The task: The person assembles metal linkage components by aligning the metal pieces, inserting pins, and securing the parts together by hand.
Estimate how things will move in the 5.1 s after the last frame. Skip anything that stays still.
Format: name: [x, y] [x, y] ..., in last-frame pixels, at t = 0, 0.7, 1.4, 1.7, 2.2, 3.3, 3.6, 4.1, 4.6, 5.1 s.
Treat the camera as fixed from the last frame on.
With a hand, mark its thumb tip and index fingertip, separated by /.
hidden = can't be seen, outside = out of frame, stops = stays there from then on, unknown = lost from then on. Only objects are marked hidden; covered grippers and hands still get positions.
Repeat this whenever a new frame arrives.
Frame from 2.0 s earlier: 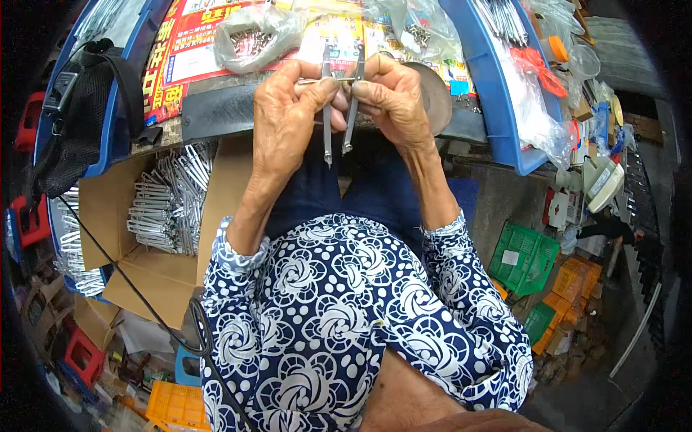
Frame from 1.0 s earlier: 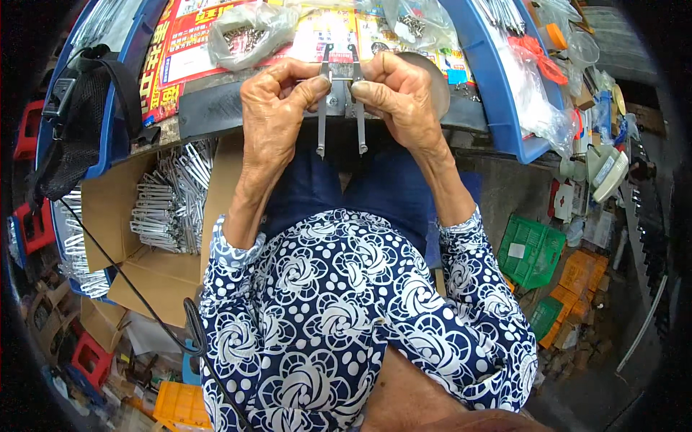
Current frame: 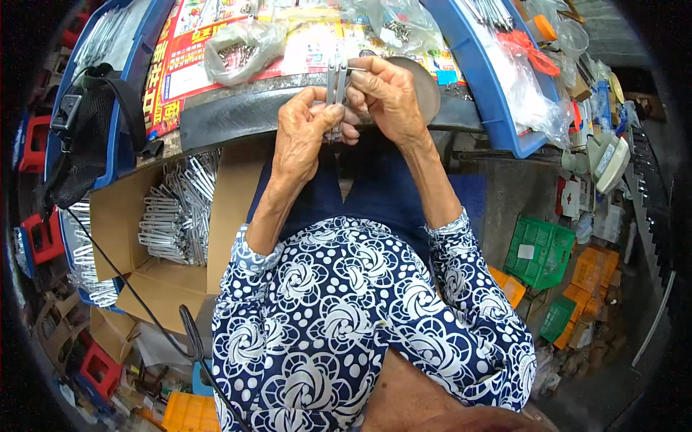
two-armed metal linkage: [336, 95] [335, 98] [344, 102] [335, 102] [281, 116] [187, 212] [182, 197] [190, 199] hidden hidden
left hand: [343, 106]/[343, 101] [342, 105]/[342, 102] [348, 116]/[346, 110] [342, 122]/[340, 117] [290, 135]/[289, 130] [179, 210]/[183, 214] [179, 196]/[181, 201] [193, 198]/[194, 198] [188, 207]/[188, 208] [211, 108]/[212, 100]
right hand: [358, 72]/[347, 70] [343, 58]/[350, 80] [342, 74]/[350, 80] [337, 80]/[342, 82] [323, 84]/[321, 89] [343, 84]/[338, 79] [346, 83]/[339, 78] [342, 83]/[337, 80] [333, 88]/[330, 86] [328, 81]/[325, 80]

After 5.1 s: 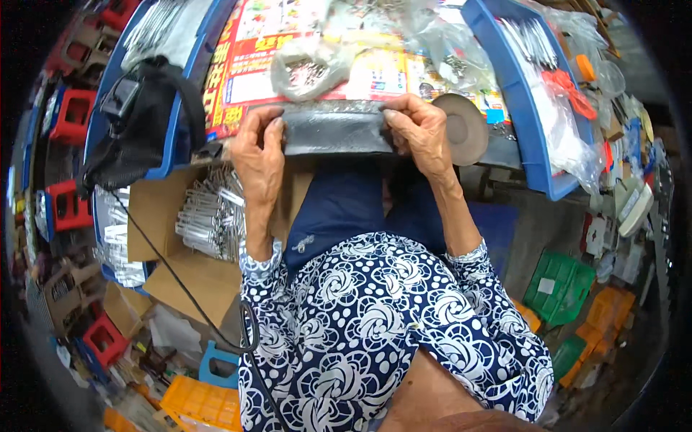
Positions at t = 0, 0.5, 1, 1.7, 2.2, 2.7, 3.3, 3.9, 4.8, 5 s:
thin metal pin: hidden hidden hidden hidden [478, 121] [458, 138] [448, 154] [594, 358] [570, 395] [580, 389]
left hand: [278, 122]/[280, 114] [301, 103]/[301, 94] [300, 101]/[301, 93] [300, 99]/[301, 91] [327, 99]/[322, 68] outside outside outside outside outside
right hand: [391, 112]/[388, 111] [388, 27]/[389, 27] [370, 13]/[367, 5] [425, 43]/[426, 57] [481, 118]/[476, 115] [460, 139]/[455, 137] [458, 152]/[453, 146] [573, 390]/[648, 336] unknown

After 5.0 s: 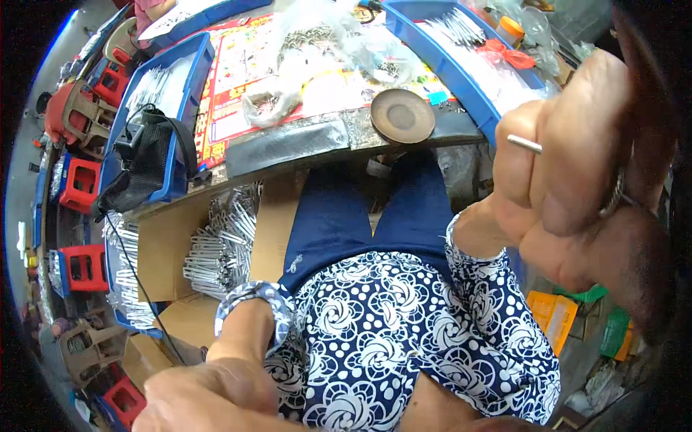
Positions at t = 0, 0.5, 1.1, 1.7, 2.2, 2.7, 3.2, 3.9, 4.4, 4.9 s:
thin metal pin: [571, 167] [515, 149] [518, 130] [350, 215] [344, 221] [353, 201] [360, 194] [382, 162] [339, 104] hidden
small metal spring: [614, 194] [571, 166] hidden hidden hidden hidden hidden hidden hidden hidden
left hand: outside outside [140, 423]/[119, 406] [120, 374]/[96, 359] [140, 360]/[110, 346] [102, 372]/[85, 362] [331, 73]/[335, 64] [343, 87]/[342, 79] [312, 94]/[315, 86] [315, 101]/[319, 93]
right hand: [627, 248]/[607, 22] [582, 246]/[552, 27] [477, 109]/[423, 22] [333, 227]/[328, 217] [332, 232]/[328, 224] [349, 211]/[339, 210] [358, 197]/[355, 198] [381, 167]/[377, 164] [341, 111]/[347, 105] [345, 111]/[343, 100]

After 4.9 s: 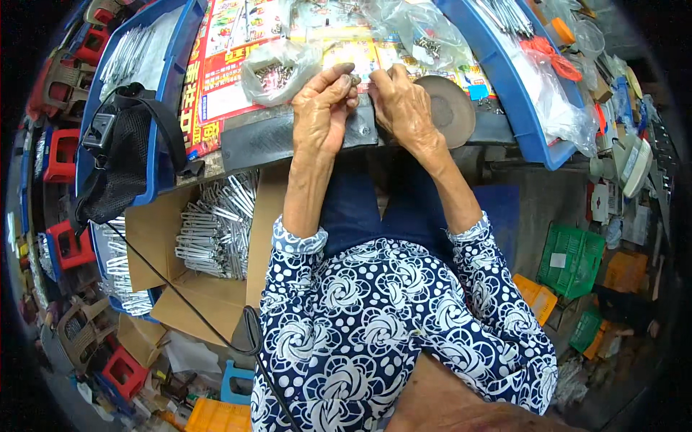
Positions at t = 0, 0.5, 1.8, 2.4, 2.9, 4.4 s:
small metal spring: hidden [355, 88] [344, 82] [349, 80] [348, 75] [356, 72]
left hand: [345, 78]/[349, 66] [344, 79]/[341, 67] [331, 75]/[327, 63] [340, 75]/[337, 65] [341, 70]/[342, 60] [347, 70]/[353, 70]
right hand: [377, 91]/[376, 78] [360, 85]/[359, 87] [346, 77]/[348, 75] [355, 77]/[358, 75] [357, 75]/[359, 69] [357, 64]/[359, 66]

